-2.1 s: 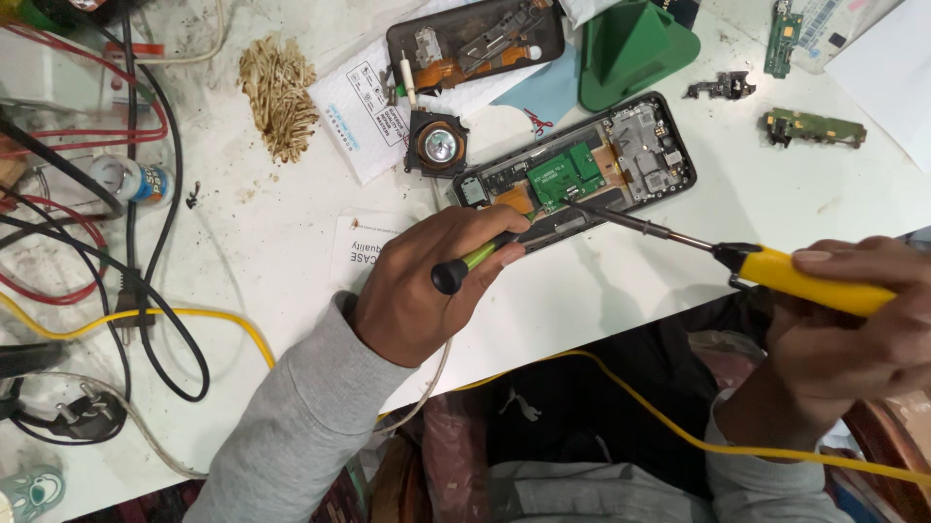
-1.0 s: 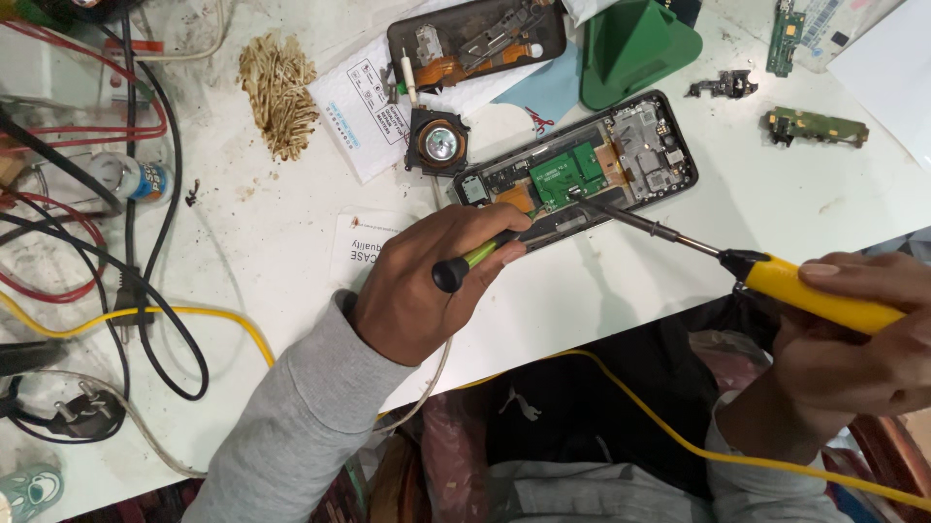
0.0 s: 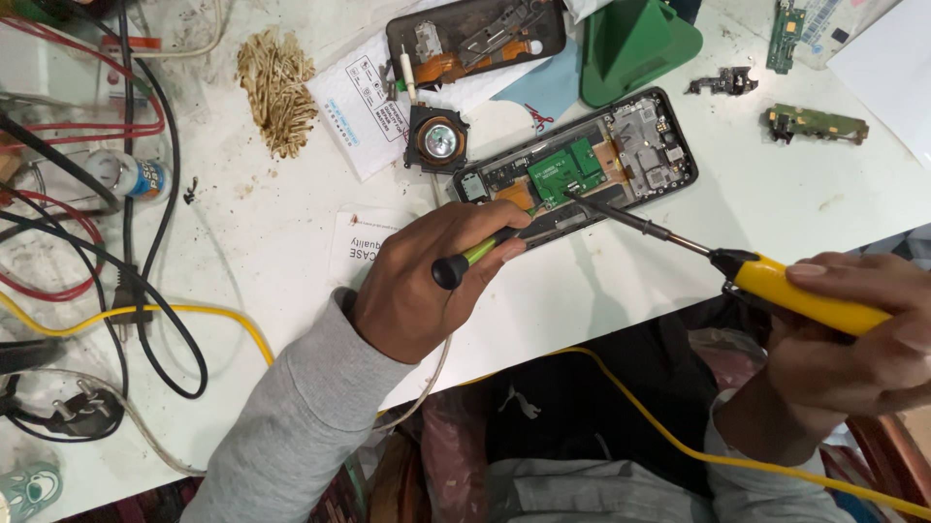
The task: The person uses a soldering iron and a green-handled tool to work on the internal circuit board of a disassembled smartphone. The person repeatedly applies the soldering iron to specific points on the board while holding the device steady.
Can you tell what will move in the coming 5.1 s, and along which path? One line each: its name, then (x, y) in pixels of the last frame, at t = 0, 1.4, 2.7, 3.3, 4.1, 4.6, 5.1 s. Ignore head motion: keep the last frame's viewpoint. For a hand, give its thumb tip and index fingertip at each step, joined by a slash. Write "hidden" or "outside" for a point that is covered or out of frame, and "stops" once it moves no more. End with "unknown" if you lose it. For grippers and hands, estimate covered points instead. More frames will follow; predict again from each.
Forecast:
yellow soldering iron: (765, 279) (761, 288) (787, 279) (780, 284) (789, 285) (780, 285) (788, 283)
right hand: (802, 271)/(890, 287) (801, 288)/(845, 279) (796, 272)/(910, 275) (801, 277)/(926, 298) (809, 290)/(927, 300) (790, 286)/(904, 287) (811, 288)/(919, 297)

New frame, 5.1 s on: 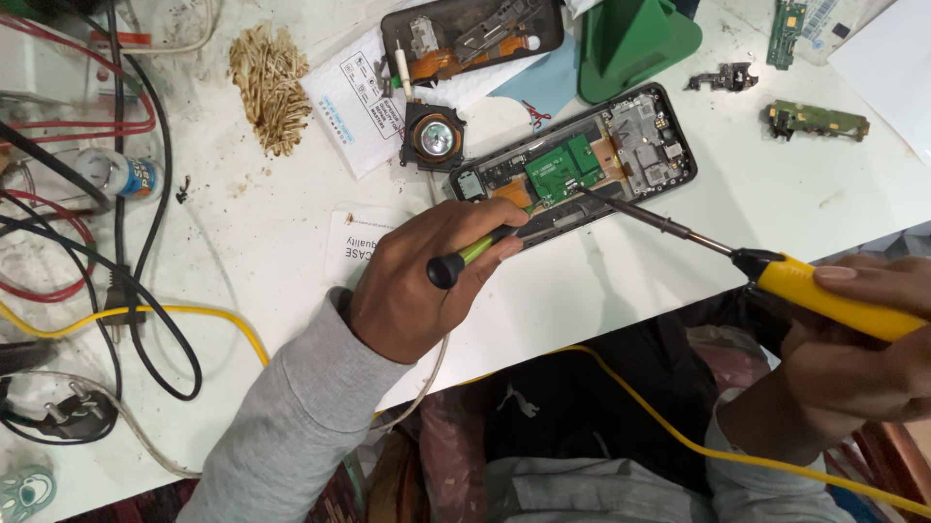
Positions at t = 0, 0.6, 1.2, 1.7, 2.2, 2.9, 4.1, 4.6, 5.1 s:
yellow soldering iron: (787, 279) (767, 287) (754, 304) (750, 300) (748, 295) (752, 278) (763, 252) (831, 241) (661, 63)
right hand: (810, 283)/(921, 294) (802, 296)/(866, 279) (884, 370)/(818, 308) (832, 349)/(849, 312) (799, 315)/(865, 306) (793, 296)/(878, 304) (813, 273)/(912, 282) (856, 261)/(847, 207) (694, 76)/(629, 35)

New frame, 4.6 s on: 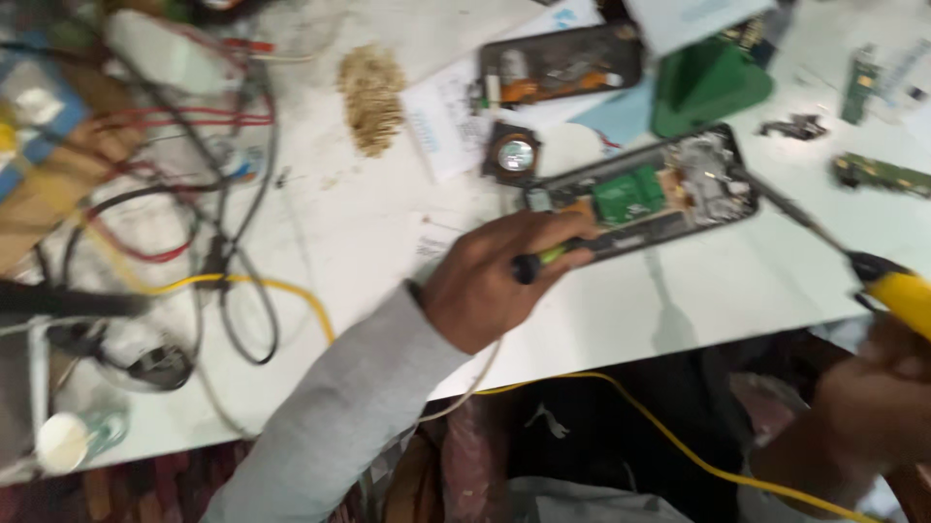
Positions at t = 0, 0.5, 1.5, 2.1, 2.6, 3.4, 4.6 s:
yellow soldering iron: (899, 293) (755, 106) (457, 81) (450, 83) (461, 65) (465, 69) (864, 355)
right hand: (925, 314)/(917, 264) (788, 120)/(727, 80) (486, 57)/(456, 51) (478, 47)/(452, 56) (497, 15)/(468, 45) (499, 26)/(466, 52) outside/(926, 373)

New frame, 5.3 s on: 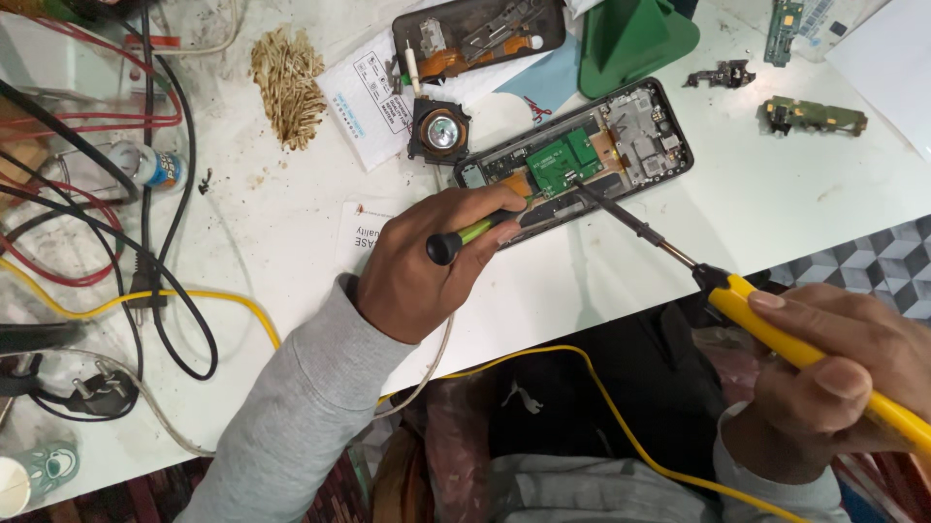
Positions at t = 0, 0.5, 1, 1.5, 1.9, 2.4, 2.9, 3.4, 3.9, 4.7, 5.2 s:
yellow soldering iron: (738, 302) (741, 300) (733, 296) (757, 227) (753, 171) (711, 116) (783, 224) (755, 209) (743, 206) (746, 214) (750, 210)
right hand: (813, 321)/(780, 289) (837, 332)/(790, 300) (783, 343)/(771, 294) (755, 330)/(806, 205) (814, 182)/(795, 128) (800, 62)/(735, 89) (774, 353)/(818, 191) (746, 324)/(788, 167) (850, 210)/(774, 175) (842, 181)/(797, 169) (884, 183)/(790, 170)

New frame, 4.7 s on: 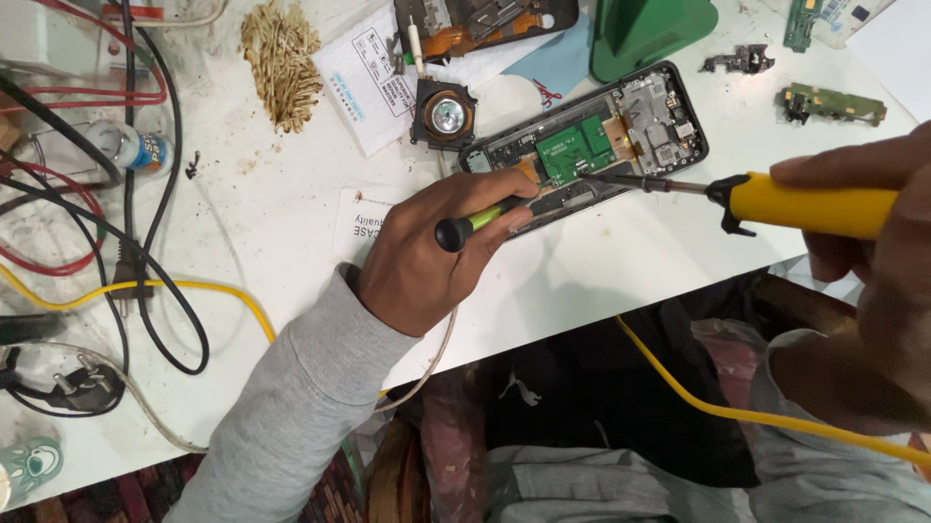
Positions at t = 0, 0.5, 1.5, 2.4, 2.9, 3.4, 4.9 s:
yellow soldering iron: (765, 200) (769, 196) (752, 167) (787, 174) (791, 157) (793, 157) (789, 169)
right hand: (872, 166)/(819, 155) (916, 169)/(810, 156) (877, 133)/(788, 127) (768, 248)/(819, 134) (743, 323)/(830, 90) (743, 329)/(826, 95) (767, 320)/(822, 121)

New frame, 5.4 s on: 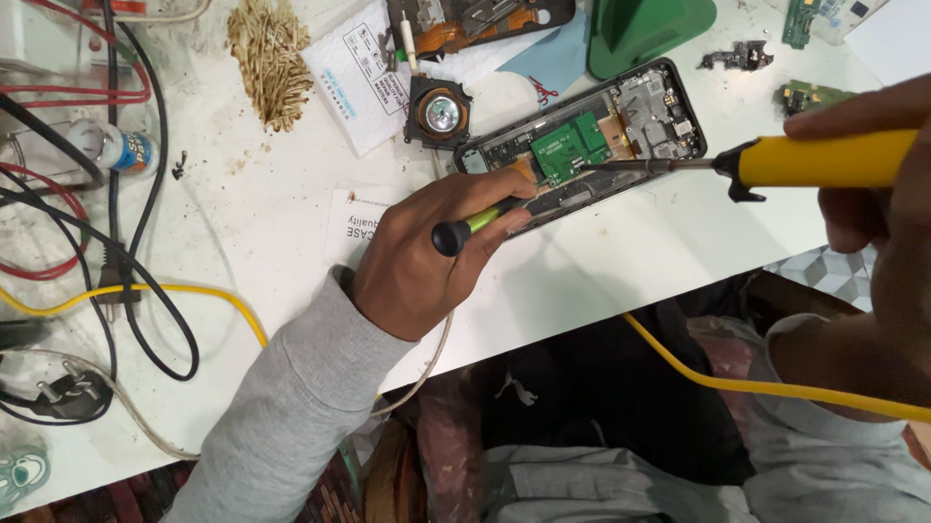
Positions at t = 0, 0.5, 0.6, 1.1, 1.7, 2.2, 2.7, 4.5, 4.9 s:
yellow soldering iron: (775, 161) (751, 114) (753, 96) (752, 236) (725, 268) (726, 270) (761, 249) outside outside
green screwdriver with black cap: (482, 219) (474, 219) (472, 220) (480, 218) (483, 218) (483, 218) (481, 219) (504, 205) (491, 200)
right hand: (771, 302)/(809, 102) (762, 240)/(788, 93) (763, 227)/(789, 98) (798, 261)/(794, 219) (778, 295)/(754, 236) (800, 306)/(765, 244) (866, 266)/(816, 236) outside outside

